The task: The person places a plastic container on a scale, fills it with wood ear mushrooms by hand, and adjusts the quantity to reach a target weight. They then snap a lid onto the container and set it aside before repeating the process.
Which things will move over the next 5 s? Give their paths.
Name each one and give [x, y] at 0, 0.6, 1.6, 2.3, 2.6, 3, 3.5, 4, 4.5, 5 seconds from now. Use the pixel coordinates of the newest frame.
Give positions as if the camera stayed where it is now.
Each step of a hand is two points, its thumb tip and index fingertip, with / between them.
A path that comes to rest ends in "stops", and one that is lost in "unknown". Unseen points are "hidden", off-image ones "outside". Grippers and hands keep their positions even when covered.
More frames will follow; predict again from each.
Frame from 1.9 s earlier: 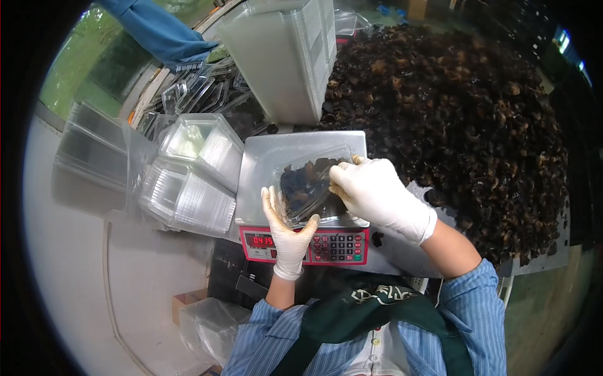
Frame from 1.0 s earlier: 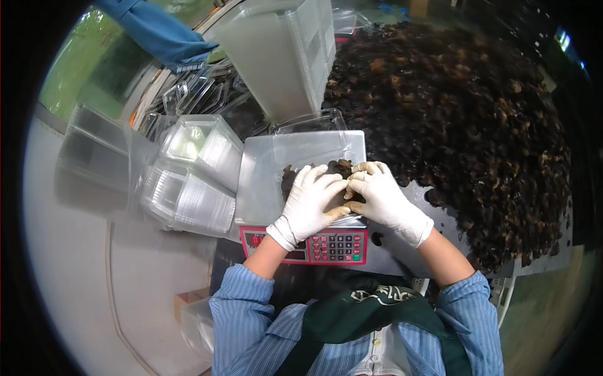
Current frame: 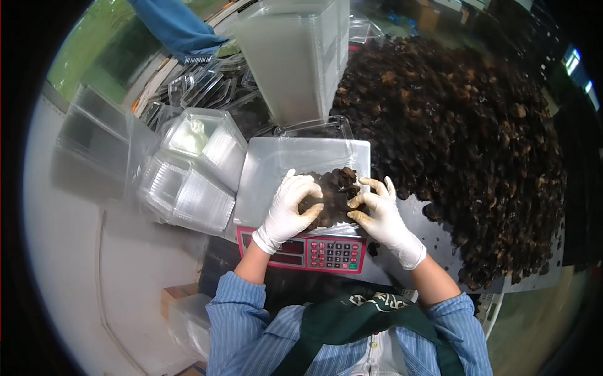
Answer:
clear plastic clamshell container: [329, 196] [329, 196] [329, 196] [329, 196] [324, 208] [316, 206] [330, 210] [344, 255] [170, 95] hidden
left hand: [318, 206]/[316, 197] [315, 199]/[314, 192] [283, 187]/[278, 173] [279, 225]/[272, 205] [282, 235]/[282, 229] [274, 235]/[280, 227] [295, 248]/[288, 234] [298, 247]/[305, 216] [138, 132]/[139, 132] [150, 171]/[145, 166]
right hand: [351, 217]/[351, 209] [356, 216]/[355, 208] [498, 280]/[501, 275] [420, 231]/[421, 225] [373, 175]/[377, 152] [364, 222]/[365, 192] [371, 226]/[373, 214] [375, 240]/[380, 236] [388, 243]/[382, 235] [391, 246]/[385, 239]

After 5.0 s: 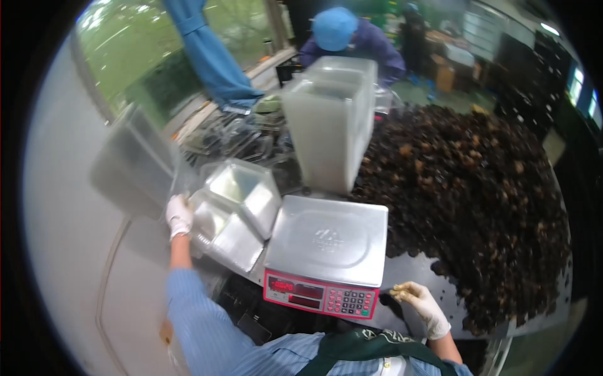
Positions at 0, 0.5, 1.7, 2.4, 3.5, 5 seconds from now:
clear plastic clamshell container: [191, 193] [199, 170] [319, 249] [331, 249] stops
left hand: [189, 204]/[185, 199] [156, 189]/[150, 179] [279, 263]/[271, 248] [290, 250]/[282, 236] [395, 316]/[405, 306] [399, 316]/[402, 304]
right hand: [400, 294]/[395, 289] [390, 312]/[386, 308] [365, 198]/[370, 199] [406, 271]/[406, 266] [410, 302]/[413, 290] [434, 321]/[442, 304]

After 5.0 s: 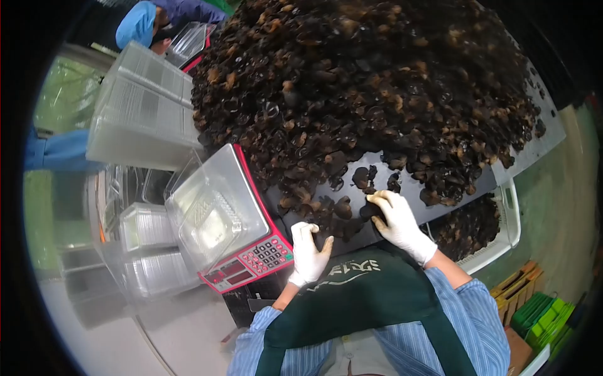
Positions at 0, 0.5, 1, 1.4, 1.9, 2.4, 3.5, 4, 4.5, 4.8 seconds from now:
small handful of wood ear mushrooms: [318, 218] [315, 218] [300, 210] [199, 233] [200, 233] [200, 233] hidden hidden hidden hidden
large handful of wood ear mushrooms: [370, 211] [344, 215] [379, 201] [362, 200] [220, 208] [222, 229] hidden hidden hidden hidden
small handful of wood ear mushrooms: hidden hidden hidden hidden hidden hidden [344, 206] [350, 217] [356, 219] [332, 223]
few dark wood ear mushrooms: hidden hidden hidden hidden hidden hidden [360, 181] [360, 181] [367, 180] [385, 179]
left hand: [329, 238]/[317, 227] [334, 233]/[323, 195] [305, 212]/[298, 199] [202, 233]/[190, 220] [222, 249]/[178, 228] [221, 248]/[176, 229] [313, 226]/[316, 218] [353, 222]/[355, 210] [361, 216]/[363, 205] [342, 222]/[337, 213]
right hand: [376, 221]/[370, 200] [348, 233]/[337, 204] [375, 189]/[375, 187] [368, 181]/[349, 183] [202, 204]/[197, 188] [278, 210]/[268, 197] [359, 254]/[360, 252] [365, 249]/[365, 243] [375, 187]/[375, 175] [382, 176]/[382, 171]

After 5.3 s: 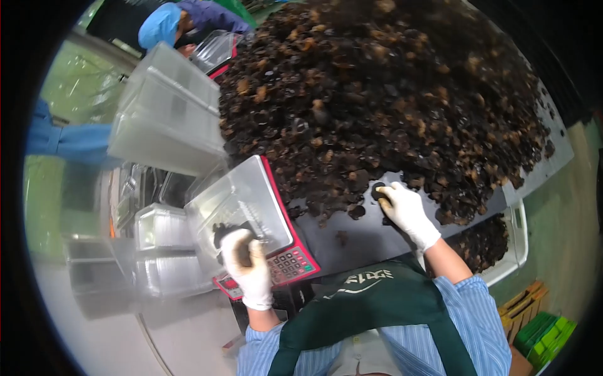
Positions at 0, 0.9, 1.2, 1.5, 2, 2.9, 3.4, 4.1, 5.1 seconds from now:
few dark wood ear mushrooms: [380, 193] [222, 238] hidden hidden hidden hidden hidden hidden hidden
handful of wood ear mushrooms: hidden hidden hidden hidden hidden [342, 222] [353, 217] [346, 236] [353, 216]
left hand: [257, 239]/[245, 232] [210, 247]/[197, 231] [219, 242]/[208, 227] [233, 239]/[222, 233] [218, 250]/[203, 239] [344, 237]/[346, 229] [362, 226]/[363, 215] [339, 222]/[347, 225] [349, 217]/[348, 204]
right hand: [381, 201]/[381, 192] [223, 249]/[210, 235] [242, 249]/[225, 233] [246, 239]/[231, 225] [353, 208]/[345, 184] [382, 219]/[380, 214] [414, 190]/[418, 194] [370, 205]/[373, 192] [360, 222]/[357, 203]

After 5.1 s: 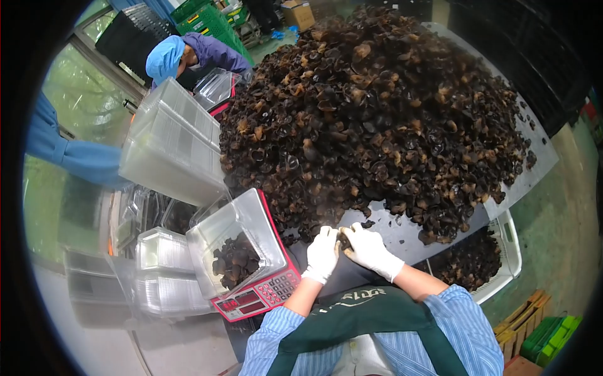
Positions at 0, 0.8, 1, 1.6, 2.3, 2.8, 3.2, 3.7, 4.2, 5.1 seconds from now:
handful of wood ear mushrooms: [341, 242] [336, 242] [339, 244] [221, 264] hidden hidden hidden hidden hidden hidden
left hand: [338, 243]/[337, 231] [326, 235]/[337, 227] [337, 242]/[342, 229] [235, 261]/[219, 253] [243, 264]/[224, 246] [244, 264]/[224, 245] [244, 263]/[224, 245] [238, 262]/[214, 244] [339, 290]/[329, 261] [332, 253]/[325, 244]
right hand: [348, 247]/[344, 230] [336, 250]/[333, 229] [339, 253]/[337, 227] [353, 254]/[351, 229] [357, 266]/[352, 250] [357, 265]/[352, 250] [356, 265]/[352, 250] [356, 265]/[352, 250] [355, 266]/[352, 251] [361, 267]/[354, 254]

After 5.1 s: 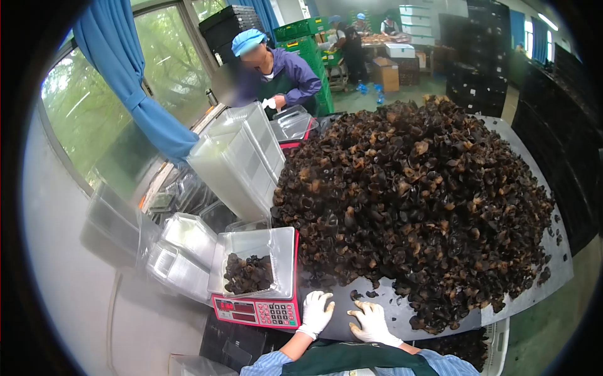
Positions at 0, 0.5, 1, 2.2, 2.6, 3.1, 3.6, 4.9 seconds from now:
few dark wood ear mushrooms: [328, 303] [328, 307] [332, 306] [244, 265] hidden hidden hidden hidden
left hand: [333, 305]/[331, 296] [331, 308]/[326, 307] [333, 314]/[328, 313] [252, 277]/[235, 258] [254, 281]/[241, 264] [254, 281]/[241, 259] [256, 280]/[242, 259] [238, 285]/[222, 258]
right hand: [351, 326]/[350, 313] [353, 324]/[351, 313] [338, 304]/[333, 297] [247, 261]/[249, 256] [253, 272]/[250, 257] [258, 272]/[256, 258] [256, 286]/[258, 264] [278, 281]/[274, 277]

